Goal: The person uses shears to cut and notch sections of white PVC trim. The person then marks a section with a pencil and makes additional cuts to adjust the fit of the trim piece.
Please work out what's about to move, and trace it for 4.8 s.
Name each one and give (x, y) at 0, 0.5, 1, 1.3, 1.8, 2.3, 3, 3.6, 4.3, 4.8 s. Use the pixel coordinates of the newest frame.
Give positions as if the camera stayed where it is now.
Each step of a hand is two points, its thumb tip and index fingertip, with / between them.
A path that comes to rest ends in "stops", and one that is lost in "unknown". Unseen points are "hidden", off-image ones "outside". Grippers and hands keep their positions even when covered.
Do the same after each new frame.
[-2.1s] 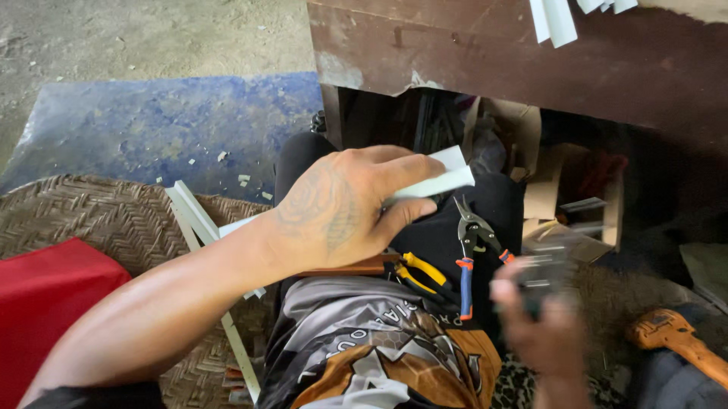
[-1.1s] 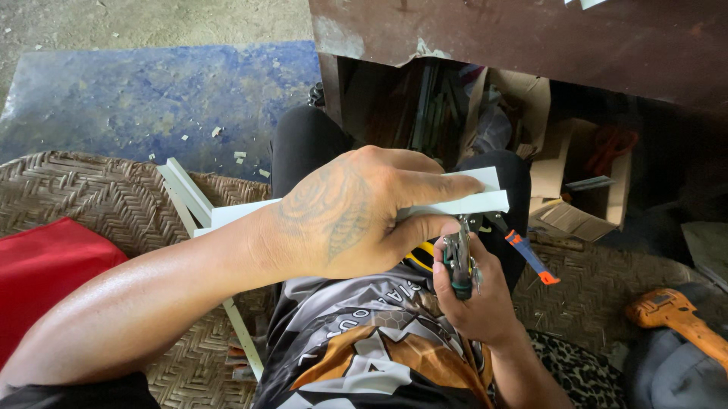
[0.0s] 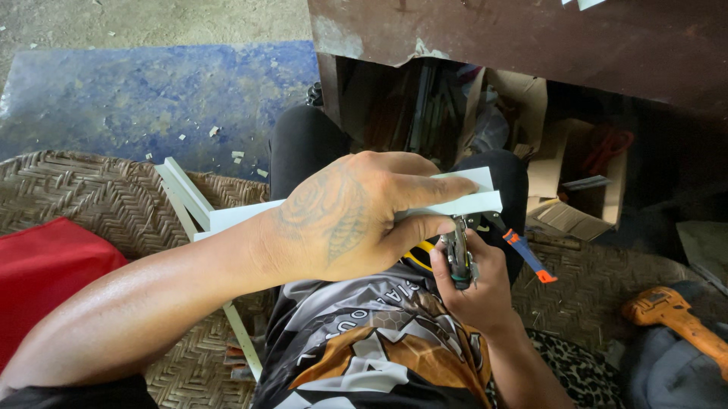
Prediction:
white PVC trim strip: (353, 209) (364, 213) (336, 176) (357, 196) (369, 204) (365, 199) (354, 208) (360, 181) (374, 192) (388, 188)
dark green-handled snips: (460, 252) (454, 249) (455, 231) (458, 230) (449, 241) (454, 242) (449, 249) (460, 228) (455, 236) (460, 239)
left hand: (447, 233)/(478, 188) (423, 215)/(439, 161) (418, 187)/(417, 144) (418, 182)/(411, 158) (418, 204)/(420, 168) (416, 208)/(418, 165) (398, 212)/(406, 189) (401, 172)/(427, 140) (418, 182)/(449, 157) (421, 185)/(450, 158)
right hand: (434, 255)/(439, 245) (435, 266)/(435, 240) (438, 270)/(435, 250) (444, 256)/(459, 220) (437, 262)/(443, 237) (443, 255)/(448, 245) (439, 281)/(435, 254) (444, 274)/(445, 247) (443, 269)/(456, 223) (448, 273)/(458, 229)

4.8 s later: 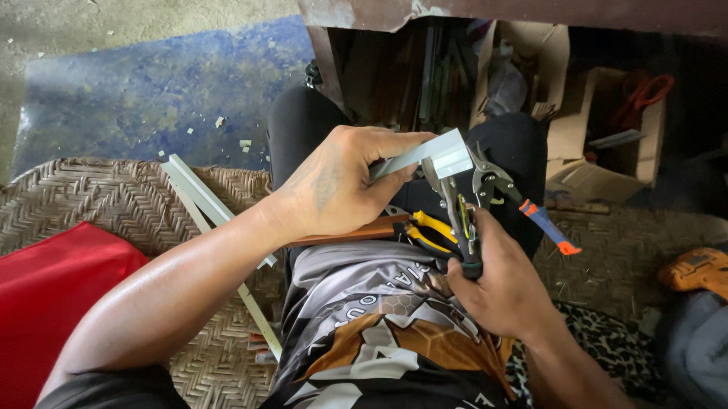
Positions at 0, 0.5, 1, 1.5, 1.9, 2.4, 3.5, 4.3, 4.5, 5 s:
white PVC trim strip: (373, 176) (385, 175) (393, 170) (406, 161) (416, 160) (305, 83) outside (418, 7) (428, 7) (413, 18)
dark green-handled snips: (461, 225) (467, 222) (471, 221) (469, 212) (478, 217) hidden (598, 284) stops
blue and orange-handled snips: (502, 197) (502, 197) (502, 197) (502, 197) (502, 197) (502, 197) (499, 235) (434, 220) stops
left hand: (409, 170)/(440, 135) (412, 170)/(447, 132) (409, 174)/(444, 122) (406, 170)/(442, 120) (393, 173)/(434, 118) (290, 83)/(311, 39) (381, 11)/outside (430, 64)/outside (435, 71)/outside (421, 85)/outside
right hand: (453, 261)/(463, 211) (464, 251)/(472, 213) (465, 249)/(474, 209) (469, 238)/(478, 209) (471, 248)/(486, 202) (588, 280)/(634, 264) (458, 282)/(459, 240) (422, 277)/(411, 238) (419, 275)/(411, 245) (412, 264)/(411, 248)

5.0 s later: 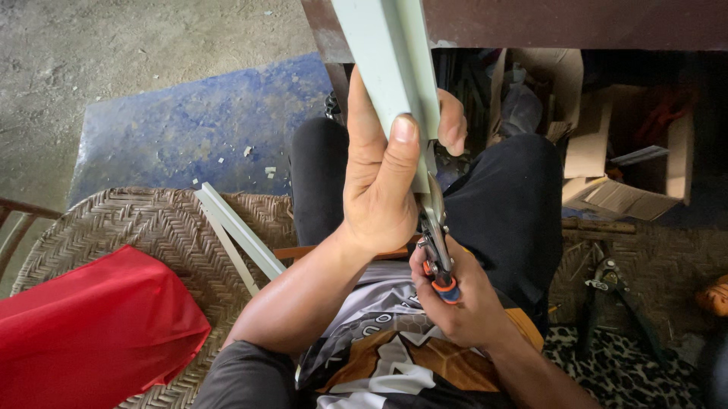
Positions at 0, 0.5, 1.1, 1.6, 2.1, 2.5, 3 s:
white PVC trim strip: (395, 68) (407, 72) (407, 74) (395, 77) (360, 63) (307, 83) (323, 141)
blue and orange-handled snips: (436, 244) (439, 242) (439, 237) (438, 250) (464, 212) (540, 190) (623, 227)
small white PVC offcut: hidden hidden hidden hidden (424, 153) (501, 121) hidden
left hand: (405, 122)/(375, 47) (416, 130)/(401, 63) (416, 127)/(394, 65) (383, 128)/(387, 53) (383, 124)/(354, 67) (336, 118)/(301, 70) (342, 158)/(329, 114)
right hand: (420, 281)/(418, 267) (425, 286)/(420, 261) (420, 275)/(419, 260) (429, 304)/(417, 267) (476, 248)/(487, 213) (537, 215)/(557, 180) (600, 242)/(616, 238)

